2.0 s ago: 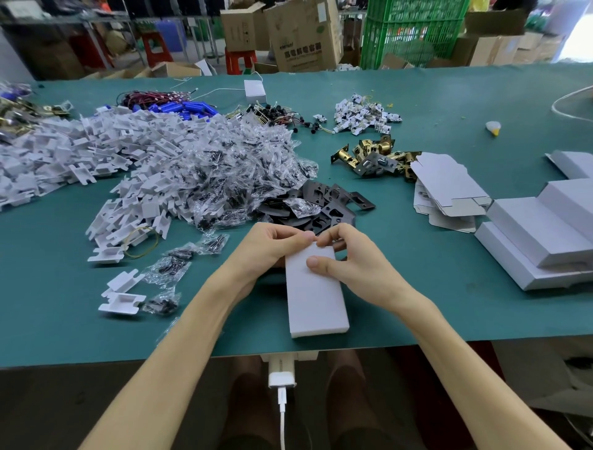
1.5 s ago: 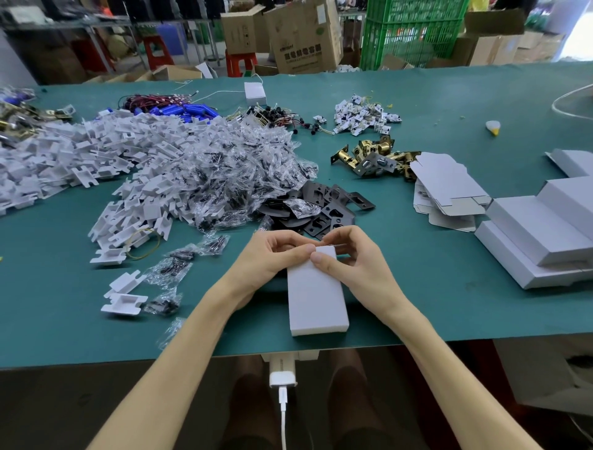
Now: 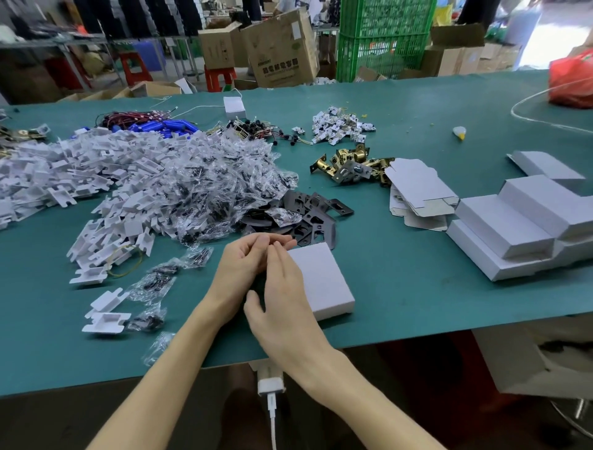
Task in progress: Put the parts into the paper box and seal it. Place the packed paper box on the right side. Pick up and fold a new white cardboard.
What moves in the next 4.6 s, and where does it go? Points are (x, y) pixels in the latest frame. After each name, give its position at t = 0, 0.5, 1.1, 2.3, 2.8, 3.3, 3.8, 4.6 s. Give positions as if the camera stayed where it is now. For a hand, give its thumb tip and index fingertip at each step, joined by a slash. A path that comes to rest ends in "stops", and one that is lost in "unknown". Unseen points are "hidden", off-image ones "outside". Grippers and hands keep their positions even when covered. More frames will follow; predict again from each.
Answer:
sealed white paper box: (320, 281) (336, 268) (474, 192) (514, 209) stops
white folding cardboard box blank: (420, 184) (420, 184) (420, 184) (422, 182) (405, 179) (265, 215) (250, 226) (257, 229)
left hand: (266, 242)/(280, 242) (275, 241)/(290, 244) (277, 243)/(293, 245) (280, 245)/(295, 247) (278, 244)/(293, 246) (259, 213)/(277, 223) (236, 208)/(266, 206) unknown
right hand: (254, 286)/(272, 237) (307, 278)/(334, 234) (451, 207)/(456, 175) (412, 219)/(418, 196) (432, 181)/(423, 185) (310, 245)/(300, 225) (294, 248)/(294, 217) unknown

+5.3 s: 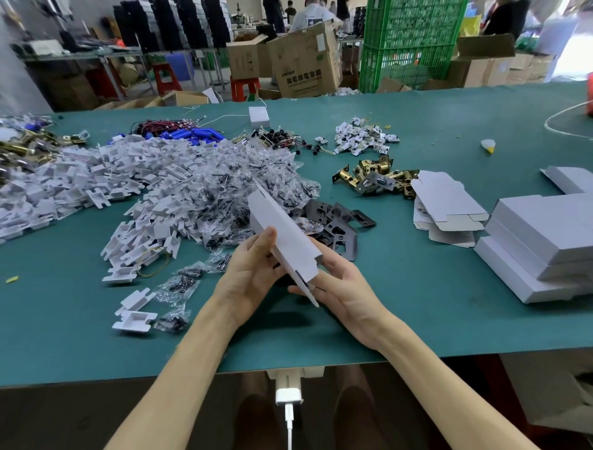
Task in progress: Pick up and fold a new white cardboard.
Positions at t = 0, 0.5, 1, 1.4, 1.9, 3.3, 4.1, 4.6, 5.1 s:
white folding cardboard box blank: (285, 241) (289, 271) (293, 279) (297, 275) (304, 271) (300, 288) (300, 301) stops
right hand: (299, 270)/(297, 238) (311, 251)/(296, 252) (306, 269)/(329, 224) (309, 269)/(329, 228) (315, 267)/(326, 247) (325, 253)/(331, 227) (326, 253)/(317, 255) (327, 254)/(317, 258) (328, 251)/(320, 262)

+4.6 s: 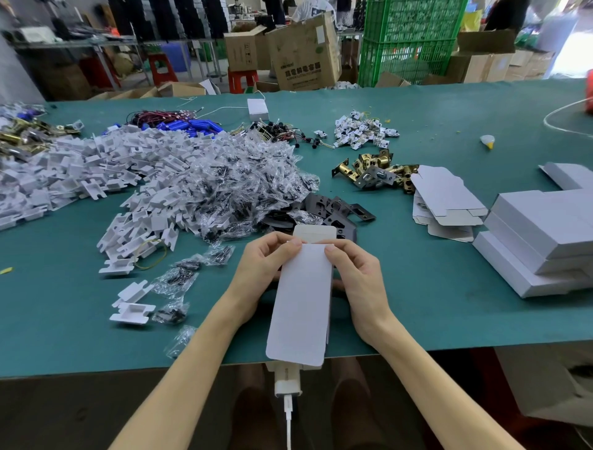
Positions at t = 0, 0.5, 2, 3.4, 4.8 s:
white folding cardboard box blank: (302, 296) (302, 297) (307, 299) (305, 301) (318, 305)
left hand: (298, 244)/(302, 247) (299, 242)/(303, 248) (297, 241)/(308, 246) (296, 233)/(303, 249) (298, 242)/(283, 256)
right hand: (328, 247)/(317, 251) (329, 244)/(320, 255) (329, 244)/(318, 253) (325, 247)/(322, 245) (314, 259)/(322, 252)

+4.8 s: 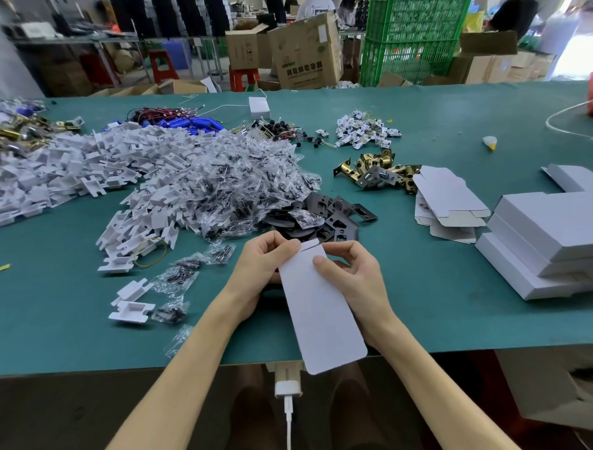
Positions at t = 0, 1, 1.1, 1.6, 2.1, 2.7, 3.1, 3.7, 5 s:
left hand: (300, 242)/(285, 256) (304, 245)/(288, 256) (305, 245)/(288, 256) (304, 245)/(292, 258) (306, 247)/(292, 258) (306, 241)/(306, 254) (308, 251)/(313, 248) (306, 252)/(311, 250) (310, 256)/(320, 251)
right hand: (316, 259)/(324, 252) (325, 257)/(324, 252) (325, 256)/(324, 252) (325, 257)/(326, 253) (324, 258)/(328, 252) (331, 253)/(332, 239) (336, 253)/(336, 242) (331, 254)/(330, 245) (323, 253)/(325, 244)

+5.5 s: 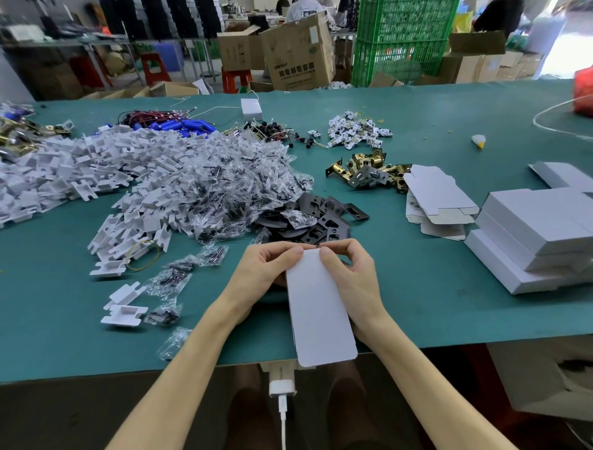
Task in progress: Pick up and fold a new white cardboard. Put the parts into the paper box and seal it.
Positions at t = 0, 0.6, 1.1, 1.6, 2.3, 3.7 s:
white folding cardboard box blank: (319, 304) (312, 293) (289, 283) (305, 219) (300, 229) (315, 234)
brass door latch: hidden hidden hidden hidden (378, 175) (332, 181)
left hand: (300, 249)/(313, 248) (294, 242)/(307, 243) (280, 231)/(294, 240) (283, 227)/(286, 213) (293, 238)/(288, 237) (306, 245)/(297, 236)
right hand: (324, 249)/(323, 250) (327, 242)/(315, 243) (318, 264)/(303, 235) (310, 263)/(303, 250) (379, 181)/(384, 169) (327, 170)/(334, 164)

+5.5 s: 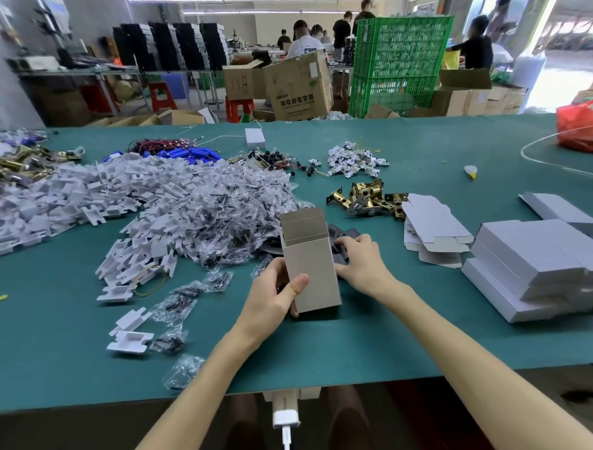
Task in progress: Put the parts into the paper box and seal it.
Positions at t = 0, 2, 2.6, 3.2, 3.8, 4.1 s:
white folding cardboard box blank: (310, 264) (303, 274) (305, 267) stops
small clear bag of screws: hidden (228, 200) (314, 231) hidden hidden hidden
left hand: (306, 273)/(303, 265) (295, 273)/(291, 264) stops
right hand: (328, 264)/(337, 244) (232, 197)/(230, 193) (309, 237)/(313, 229) (335, 207)/(329, 210) (342, 267)/(353, 251) (341, 265)/(342, 246)

